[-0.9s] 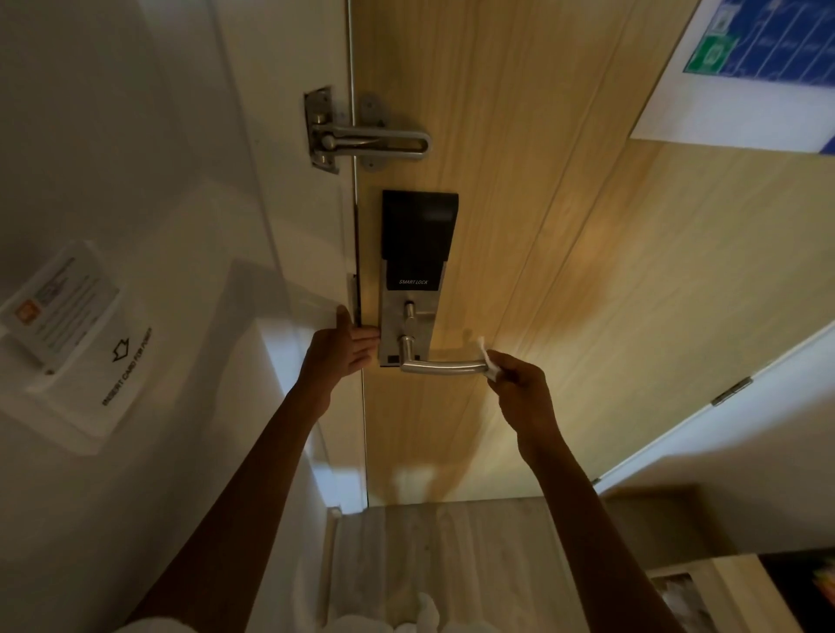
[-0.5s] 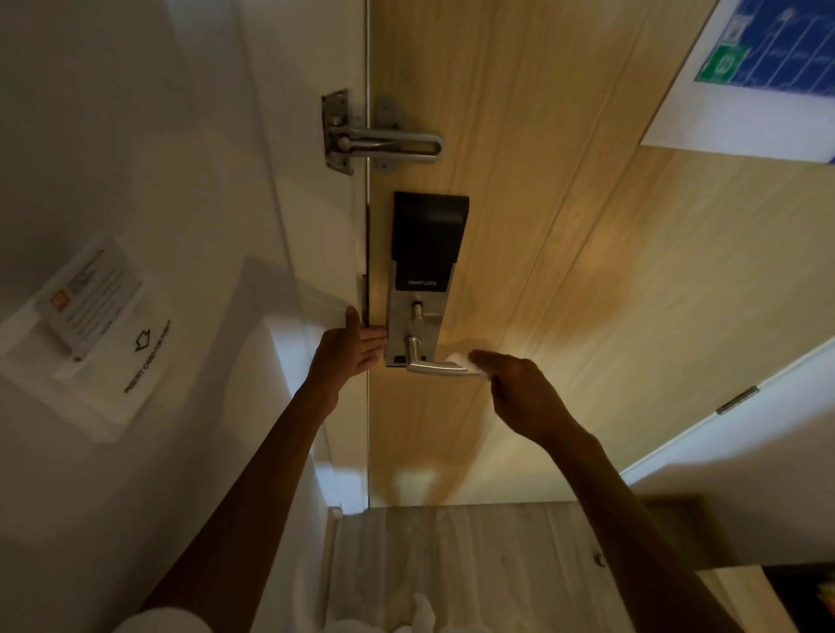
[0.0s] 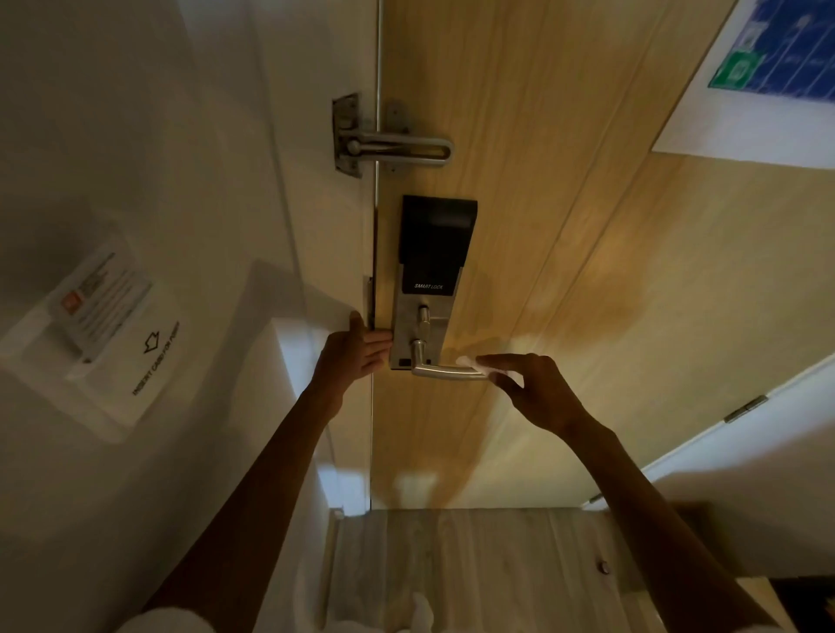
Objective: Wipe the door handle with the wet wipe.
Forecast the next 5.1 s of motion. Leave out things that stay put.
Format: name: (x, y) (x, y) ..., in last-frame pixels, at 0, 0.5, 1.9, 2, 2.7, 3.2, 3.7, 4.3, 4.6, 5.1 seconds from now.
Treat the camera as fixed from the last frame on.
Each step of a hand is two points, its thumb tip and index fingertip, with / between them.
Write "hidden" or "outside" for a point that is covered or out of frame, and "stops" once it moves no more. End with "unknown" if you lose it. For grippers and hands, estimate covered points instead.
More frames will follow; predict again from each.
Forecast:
white wet wipe: (470, 364) (421, 357) (442, 367) (443, 368) (453, 370) (460, 372) (446, 368) (429, 368) (426, 365) (495, 366)
left hand: (365, 315)/(390, 337) (360, 316)/(389, 335) (401, 321)/(398, 315) (400, 319)/(393, 315) (395, 325)/(395, 317) (393, 323)/(391, 325) (393, 321)/(391, 325) (394, 321)/(391, 325) (395, 322)/(393, 337) (401, 341)/(396, 345)
right hand: (488, 373)/(471, 354) (429, 377)/(423, 353) (449, 379)/(447, 363) (472, 376)/(469, 364) (449, 378)/(449, 373) (453, 366)/(444, 361) (439, 389)/(436, 365) (433, 376)/(438, 358) (429, 377)/(435, 359) (498, 370)/(497, 368)

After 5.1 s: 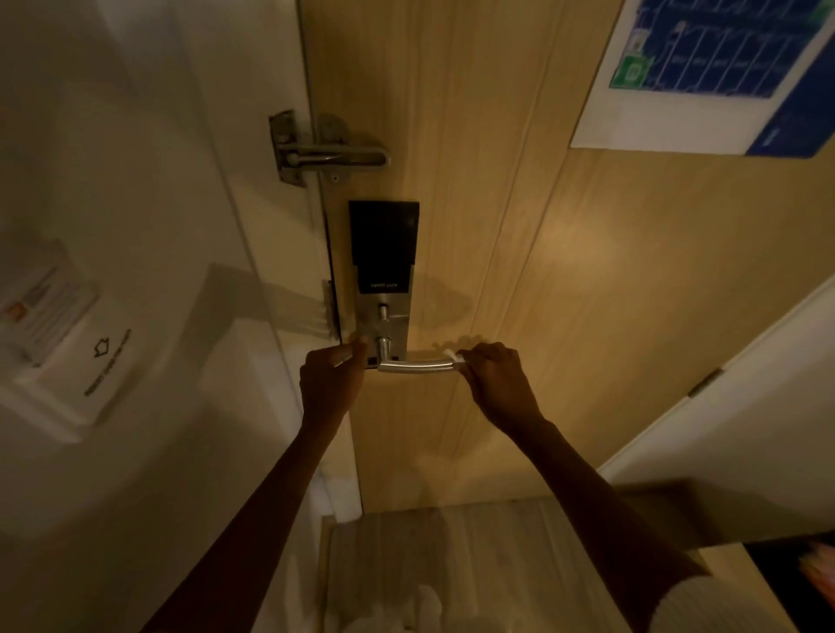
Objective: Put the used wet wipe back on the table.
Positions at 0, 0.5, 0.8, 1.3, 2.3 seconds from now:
white wet wipe: (457, 358) (595, 397) (733, 452) outside outside
left hand: (363, 339)/(361, 344) (513, 383)/(500, 364) (661, 424)/(638, 373) outside outside
right hand: (459, 360)/(459, 359) (588, 389)/(586, 392) (740, 457)/(729, 450) outside outside

